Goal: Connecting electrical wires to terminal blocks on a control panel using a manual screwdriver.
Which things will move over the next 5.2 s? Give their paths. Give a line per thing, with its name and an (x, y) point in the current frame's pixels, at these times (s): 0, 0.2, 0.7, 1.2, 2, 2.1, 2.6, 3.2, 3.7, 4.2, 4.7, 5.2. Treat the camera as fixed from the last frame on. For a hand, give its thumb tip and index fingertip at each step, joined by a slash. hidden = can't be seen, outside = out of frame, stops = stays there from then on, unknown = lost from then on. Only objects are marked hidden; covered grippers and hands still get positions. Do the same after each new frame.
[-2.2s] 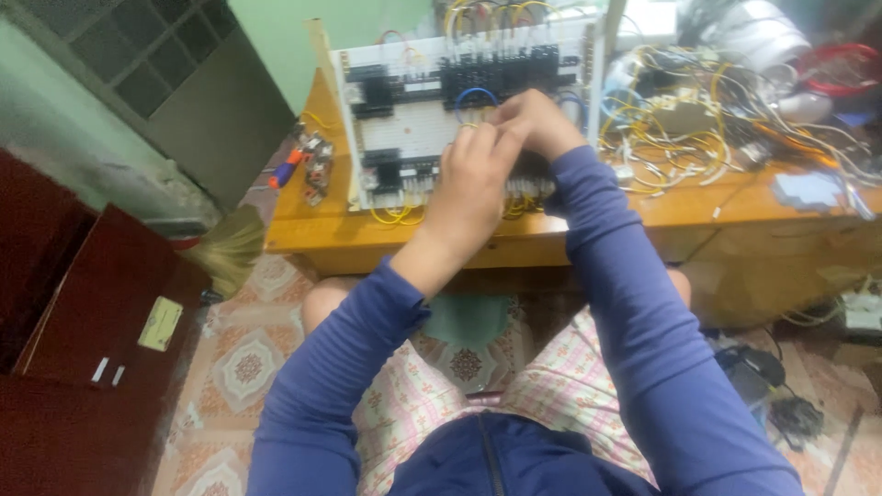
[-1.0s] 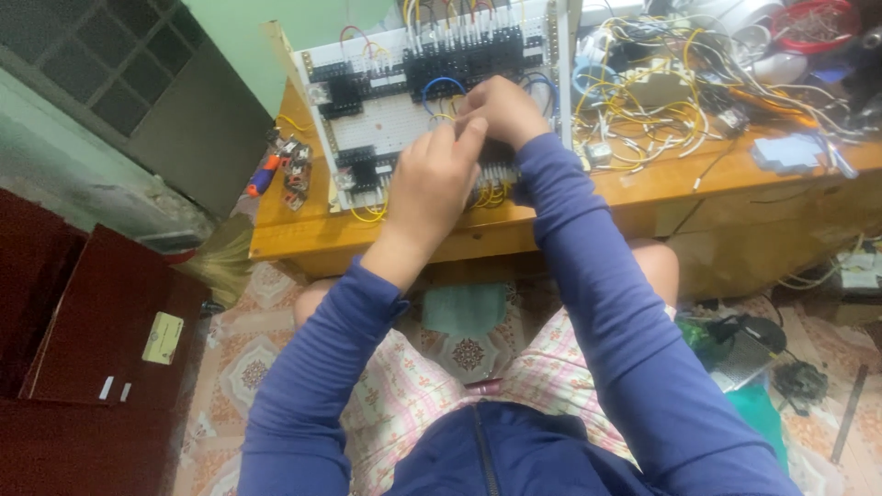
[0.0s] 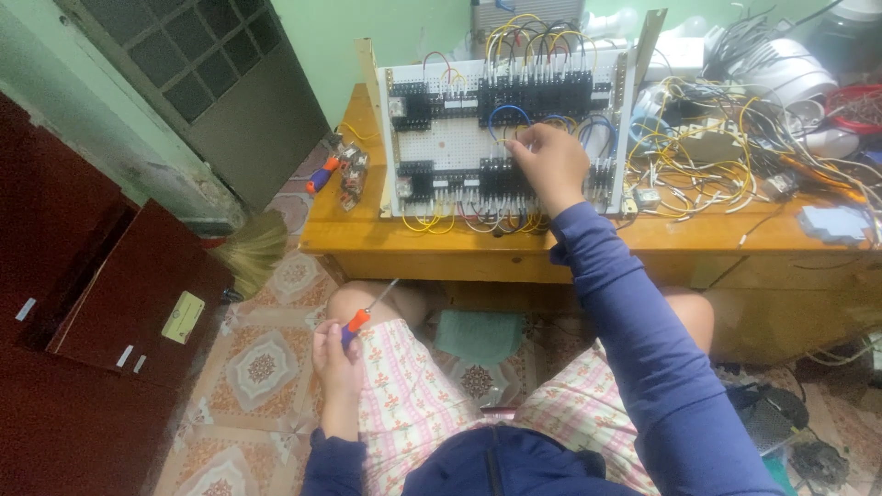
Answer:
orange and purple screwdriver: (361, 317) (374, 321) (369, 317) (369, 316) (370, 316) (371, 314) (371, 315) (372, 316) (375, 314) (374, 315) stops
short black wire: hidden hidden hidden hidden hidden hidden hidden hidden hidden (636, 119) (488, 136) (479, 134)
left hand: (334, 325)/(336, 323) (344, 328)/(345, 326) (341, 326)/(343, 324) (342, 325)/(345, 324) (343, 325)/(344, 324) (344, 323)/(345, 322) (344, 323)/(343, 321) (346, 323)/(345, 322) (348, 323)/(347, 321) (348, 324)/(347, 323) (352, 326)/(352, 326) (355, 326)/(353, 326)
right hand: (514, 143)/(521, 142) (514, 152)/(517, 148) (663, 202)/(675, 194) (716, 156)/(711, 159) (731, 137)/(739, 131) (676, 168)/(686, 178) (679, 165)/(682, 174) (661, 171)/(664, 178) (725, 143)/(734, 146) (591, 143)/(595, 138) (515, 150)/(515, 147) (515, 153)/(511, 156)

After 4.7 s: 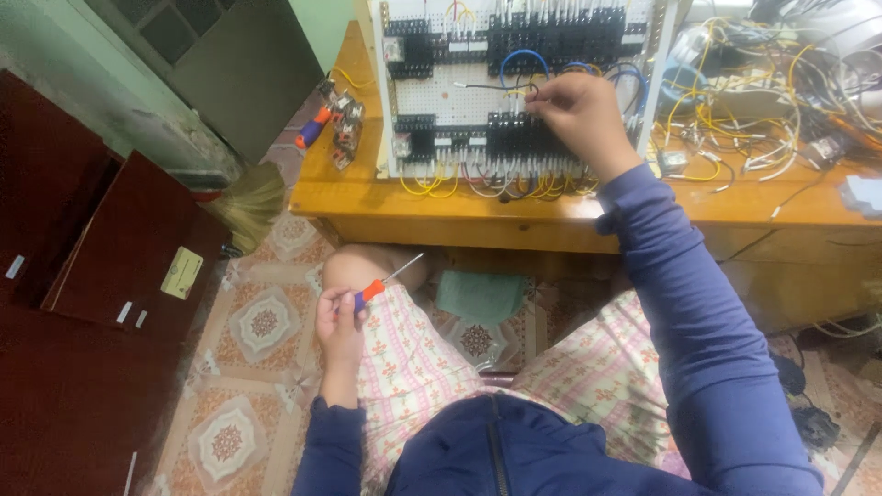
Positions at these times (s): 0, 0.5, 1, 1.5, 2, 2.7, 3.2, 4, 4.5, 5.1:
orange and purple screwdriver: (376, 287) (376, 289) (378, 289) (438, 225) (504, 144) (507, 138) (521, 134) (518, 131) (511, 132) hidden
short black wire: (498, 88) (488, 86) (487, 88) (487, 83) (487, 66) (489, 63) (485, 65) hidden hidden (477, 71)
left hand: (348, 295)/(348, 294) (351, 295)/(349, 295) (354, 296)/(352, 294) (427, 228)/(409, 209) (499, 161)/(501, 142) (503, 161)/(509, 136) (541, 142)/(523, 149) (539, 141)/(537, 117) (505, 152)/(516, 95) (518, 151)/(518, 116)

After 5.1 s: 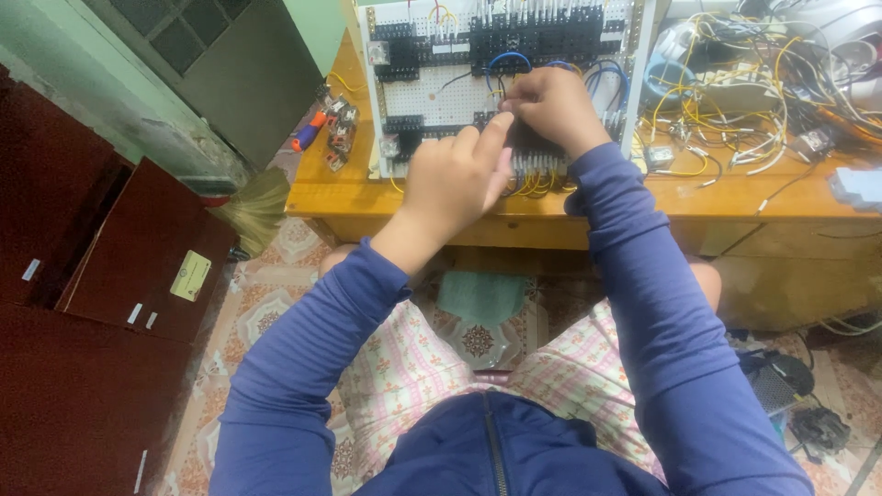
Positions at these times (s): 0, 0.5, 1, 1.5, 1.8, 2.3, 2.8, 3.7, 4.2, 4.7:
orange and purple screwdriver: hidden hidden (504, 128) hidden hidden hidden (409, 290) (412, 325) (416, 323) (418, 319)
short black wire: (469, 74) (471, 74) (472, 72) (473, 72) (469, 72) (465, 76) (470, 82) (466, 85) (457, 91) (496, 64)
left hand: (506, 151)/(504, 118) (533, 153)/(521, 97) (504, 147)/(531, 103) (501, 145)/(568, 97) (503, 140)/(558, 100) (512, 137)/(529, 109) (382, 285)/(382, 275) (392, 323)/(395, 316) (397, 322)/(401, 315) (399, 316)/(403, 311)
right hand: (504, 103)/(506, 105) (520, 103)/(510, 119) (504, 106)/(508, 109) (505, 117)/(518, 111) (510, 109)/(508, 106) (523, 97)/(518, 114) (487, 96)/(500, 93) (432, 94)/(432, 91) (414, 104)/(406, 101) (472, 101)/(475, 96)

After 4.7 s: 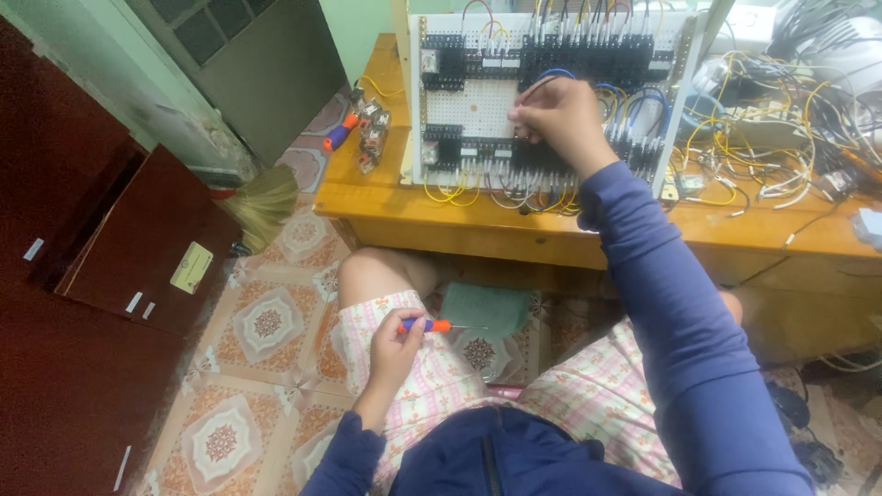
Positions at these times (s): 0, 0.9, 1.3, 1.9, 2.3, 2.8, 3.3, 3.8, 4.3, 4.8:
orange and purple screwdriver: (440, 325) (508, 143) (521, 141) (520, 139) (519, 138) (513, 136) (512, 134) (510, 131) hidden hidden
short black wire: (543, 80) (548, 98) (541, 97) (536, 90) hidden hidden hidden hidden hidden hidden
left hand: (421, 321)/(424, 316) (508, 158)/(501, 137) (523, 151)/(519, 133) (539, 155)/(512, 139) (514, 143)/(529, 92) (498, 141)/(562, 106) (543, 152)/(526, 113) (501, 146)/(561, 110) (541, 139)/(529, 95) (519, 154)/(554, 132)
right hand: (515, 114)/(518, 109) (527, 110)/(528, 110) (524, 110)/(529, 117) (521, 110)/(525, 116) (530, 107)/(531, 125) (521, 109)/(527, 114) (537, 117)/(523, 112) (534, 110)/(528, 126) (529, 113)/(525, 113) (527, 115)/(521, 114)

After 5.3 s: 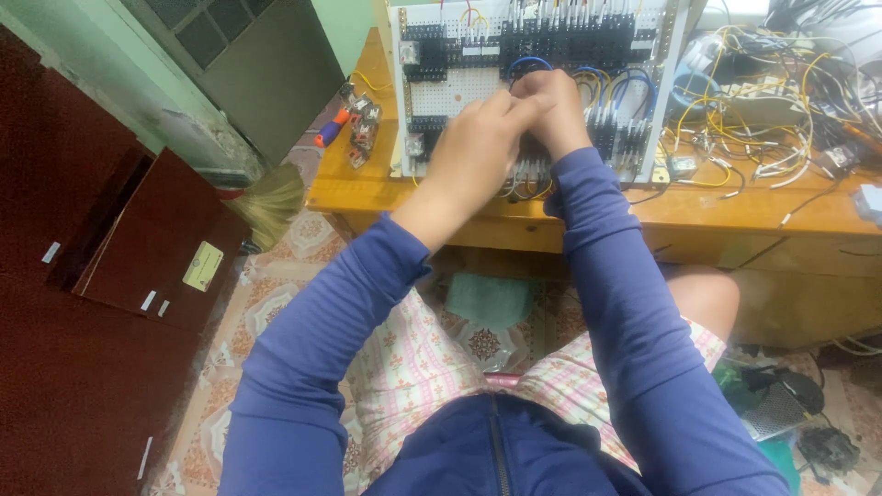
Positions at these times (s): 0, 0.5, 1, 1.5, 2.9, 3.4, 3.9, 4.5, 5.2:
orange and purple screwdriver: hidden (465, 189) (405, 298) (412, 297) (416, 291) (438, 238) (512, 146) (518, 145) (525, 144)
short black wire: hidden hidden hidden hidden hidden (624, 78) (497, 96) (497, 102) (490, 80)
left hand: (507, 130)/(547, 102) (455, 198)/(458, 179) (381, 298)/(383, 297) (387, 297)/(387, 298) (393, 294)/(389, 286) (422, 251)/(410, 230) (513, 168)/(513, 136) (537, 155)/(529, 118) (524, 156)/(533, 107)
right hand: (519, 99)/(511, 101) (554, 76)/(549, 80) (576, 67)/(574, 59) (644, 122)/(642, 104) (784, 126)/(790, 137) (580, 100)/(580, 93) (531, 115)/(533, 112) (538, 111)/(534, 112) (539, 111)/(536, 113)

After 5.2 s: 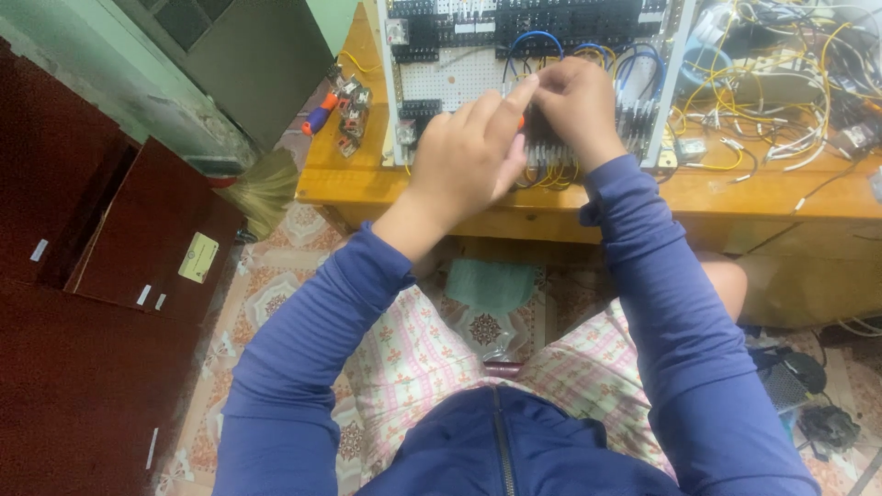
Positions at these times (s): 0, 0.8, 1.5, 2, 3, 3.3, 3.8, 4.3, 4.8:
orange and purple screwdriver: (521, 123) (524, 119) (526, 116) hidden hidden hidden hidden (530, 117) (412, 285)
left hand: (520, 136)/(529, 81) (554, 126)/(526, 113) (524, 129)/(533, 66) (542, 116)/(543, 75) (567, 136)/(547, 66) (532, 128)/(572, 72) (516, 125)/(573, 82) (528, 125)/(530, 112) (388, 285)/(386, 284)
right hand: (536, 85)/(533, 87) (523, 87)/(526, 85) (532, 88)/(532, 93) (541, 89)/(551, 103) (530, 91)/(536, 101) (536, 85)/(529, 85) (539, 83)/(526, 85) (524, 83)/(524, 77) (460, 116)/(466, 104)

